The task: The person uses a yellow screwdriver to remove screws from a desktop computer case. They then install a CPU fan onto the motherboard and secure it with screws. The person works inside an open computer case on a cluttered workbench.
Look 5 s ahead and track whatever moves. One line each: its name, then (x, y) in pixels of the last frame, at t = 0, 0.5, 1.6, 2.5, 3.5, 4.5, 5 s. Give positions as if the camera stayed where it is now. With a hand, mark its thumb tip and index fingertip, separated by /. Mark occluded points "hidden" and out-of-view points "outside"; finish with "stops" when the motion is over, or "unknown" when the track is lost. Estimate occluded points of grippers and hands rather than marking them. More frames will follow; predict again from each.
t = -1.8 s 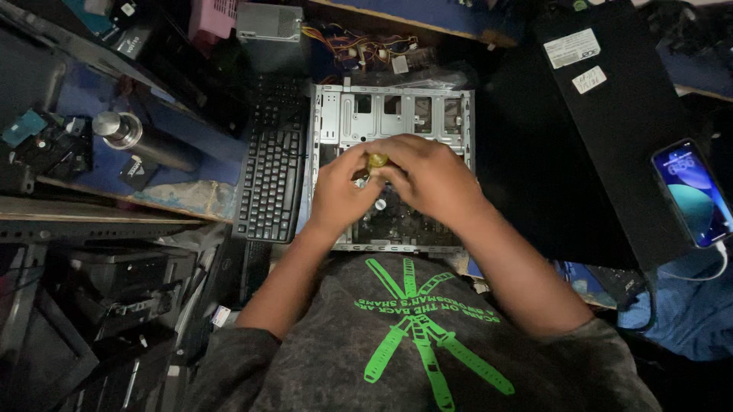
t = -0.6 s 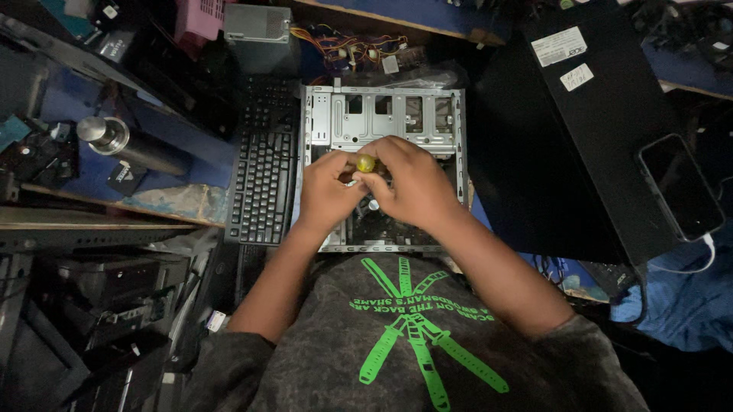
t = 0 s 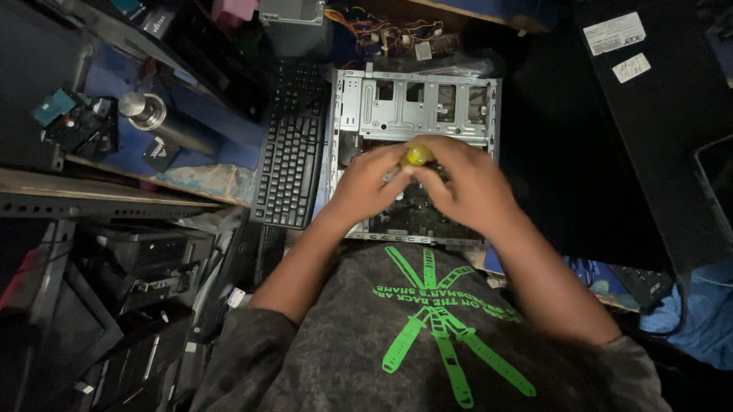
yellow-handled screwdriver: (417, 158) (442, 160) (454, 162) (447, 160) (452, 160) (441, 166) (444, 161)
left hand: (410, 174)/(412, 149) (435, 175)/(441, 161) (438, 184)/(445, 153) (438, 176)/(442, 152) (444, 174)/(445, 146) (438, 176)/(440, 150) (439, 177)/(437, 152)
right hand: (414, 171)/(417, 145) (435, 176)/(443, 152) (433, 171)/(465, 157) (423, 171)/(457, 152) (423, 171)/(458, 151) (431, 180)/(459, 157) (425, 175)/(463, 157)

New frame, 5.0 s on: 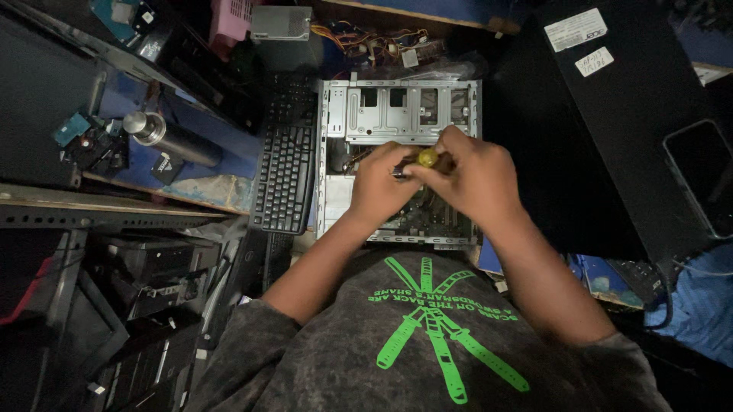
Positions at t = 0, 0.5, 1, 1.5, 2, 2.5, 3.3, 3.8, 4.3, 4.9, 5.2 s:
left hand: (424, 176)/(421, 151) (427, 178)/(422, 143) (425, 173)/(418, 142) (424, 173)/(419, 138) (423, 172)/(422, 133) (424, 172)/(429, 142) (426, 173)/(422, 143) (426, 174)/(422, 145) (428, 178)/(423, 147) (427, 171)/(421, 141) (422, 171)/(412, 131)
right hand: (408, 173)/(443, 154) (406, 173)/(429, 150) (415, 165)/(428, 143) (412, 166)/(416, 135) (415, 171)/(415, 145) (416, 174)/(415, 144) (406, 176)/(431, 154) (405, 167)/(438, 153) (406, 169)/(428, 153) (408, 164)/(432, 148) (415, 174)/(416, 144)

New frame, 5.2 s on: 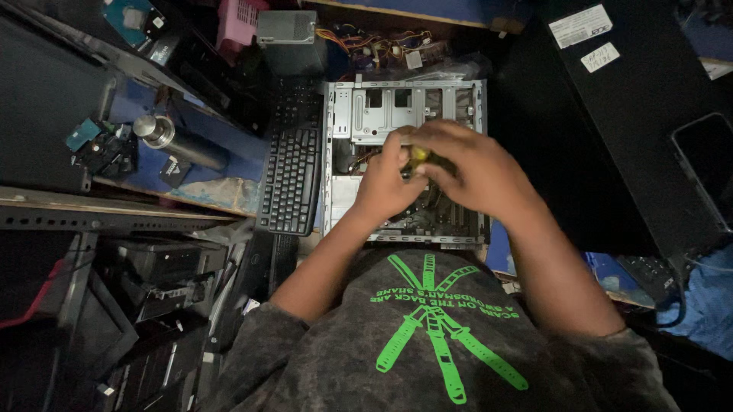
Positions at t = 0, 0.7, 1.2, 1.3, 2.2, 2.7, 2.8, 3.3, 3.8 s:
yellow-handled screwdriver: (418, 154) (421, 157) (427, 154) (429, 151) (427, 152) (438, 151) stops
left hand: (425, 171)/(415, 131) (426, 172)/(421, 139) (425, 168)/(424, 143) (427, 173)/(425, 148) (421, 169)/(423, 150) (431, 170)/(426, 150) (431, 167)/(428, 149) stops
right hand: (418, 174)/(418, 144) (426, 172)/(424, 147) (429, 170)/(426, 137) (424, 168)/(427, 143) (416, 166)/(428, 144) (421, 160)/(442, 146) (425, 161)/(445, 138) (423, 167)/(439, 143) (425, 164)/(447, 142)

